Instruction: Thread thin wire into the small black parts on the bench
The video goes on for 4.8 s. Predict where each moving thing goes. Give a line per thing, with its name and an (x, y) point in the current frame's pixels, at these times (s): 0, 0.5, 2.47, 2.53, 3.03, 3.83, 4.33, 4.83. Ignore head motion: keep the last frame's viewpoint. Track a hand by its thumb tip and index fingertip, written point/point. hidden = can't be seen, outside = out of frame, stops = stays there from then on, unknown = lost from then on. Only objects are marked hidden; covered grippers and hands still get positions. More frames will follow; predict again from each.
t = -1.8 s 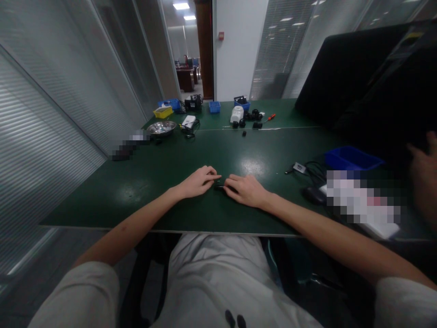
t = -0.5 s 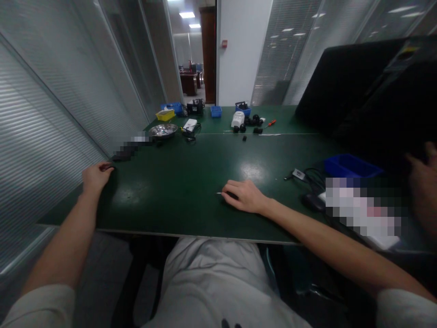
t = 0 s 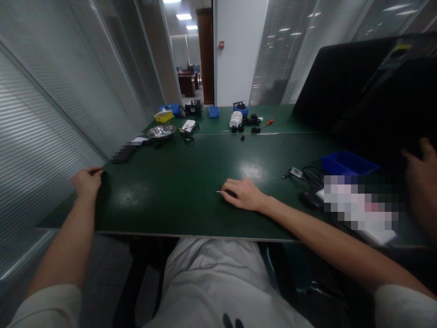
small black plastic part: hidden hidden hidden hidden hidden (142, 171) (203, 176) (216, 186)

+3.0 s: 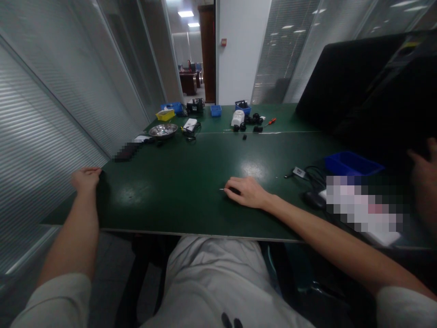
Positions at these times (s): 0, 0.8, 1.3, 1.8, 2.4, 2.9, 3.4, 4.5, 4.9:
small black plastic part: hidden (144, 169) (205, 175) (218, 185) stops
left hand: (102, 170)/(102, 172) (150, 170)/(145, 168) (207, 175)/(208, 174) (223, 186)/(224, 188) (220, 187)/(223, 189) (221, 192)/(223, 189) (219, 188)/(222, 186) (221, 191)/(224, 189) (218, 186)/(220, 186)

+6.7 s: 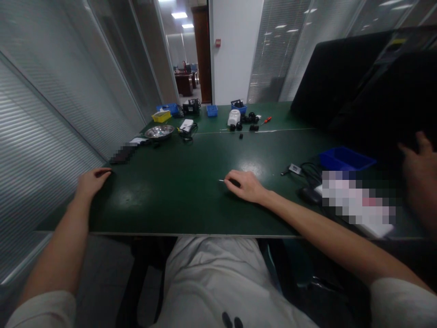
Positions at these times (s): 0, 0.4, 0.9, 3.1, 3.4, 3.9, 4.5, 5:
small black plastic part: hidden hidden hidden hidden (148, 172) (212, 183) (212, 187) (215, 187)
left hand: (110, 172)/(111, 173) (103, 175)/(101, 174) unknown

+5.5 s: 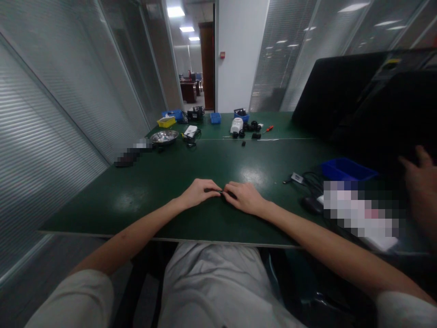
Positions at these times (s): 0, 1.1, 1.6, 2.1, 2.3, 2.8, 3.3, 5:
small black plastic part: (220, 193) (214, 186) (138, 171) (107, 178) (105, 177) (105, 177) hidden hidden
left hand: (220, 195)/(223, 192) (217, 191)/(220, 188) (142, 175)/(141, 171) (109, 177)/(107, 178) stops

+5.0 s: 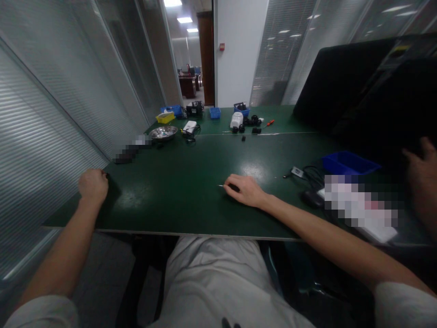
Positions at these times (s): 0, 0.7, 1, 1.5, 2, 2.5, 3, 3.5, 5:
small black plastic part: hidden (143, 172) (201, 180) (217, 185) (218, 186) (218, 185) stops

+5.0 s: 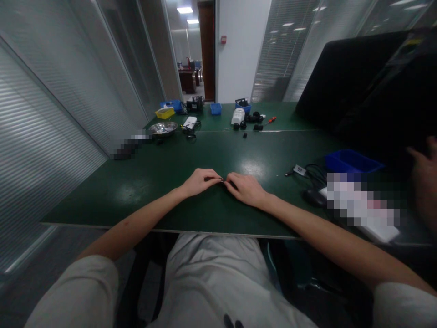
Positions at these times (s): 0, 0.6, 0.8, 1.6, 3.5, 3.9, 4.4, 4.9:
small black plastic part: (222, 181) (221, 183) (221, 183) (211, 173) hidden hidden hidden hidden
small black plastic part: hidden hidden hidden hidden hidden (142, 155) (220, 177) (217, 177)
left hand: (221, 181)/(224, 182) (215, 177)/(219, 176) (213, 176)/(220, 175) (212, 176)/(216, 172) unknown

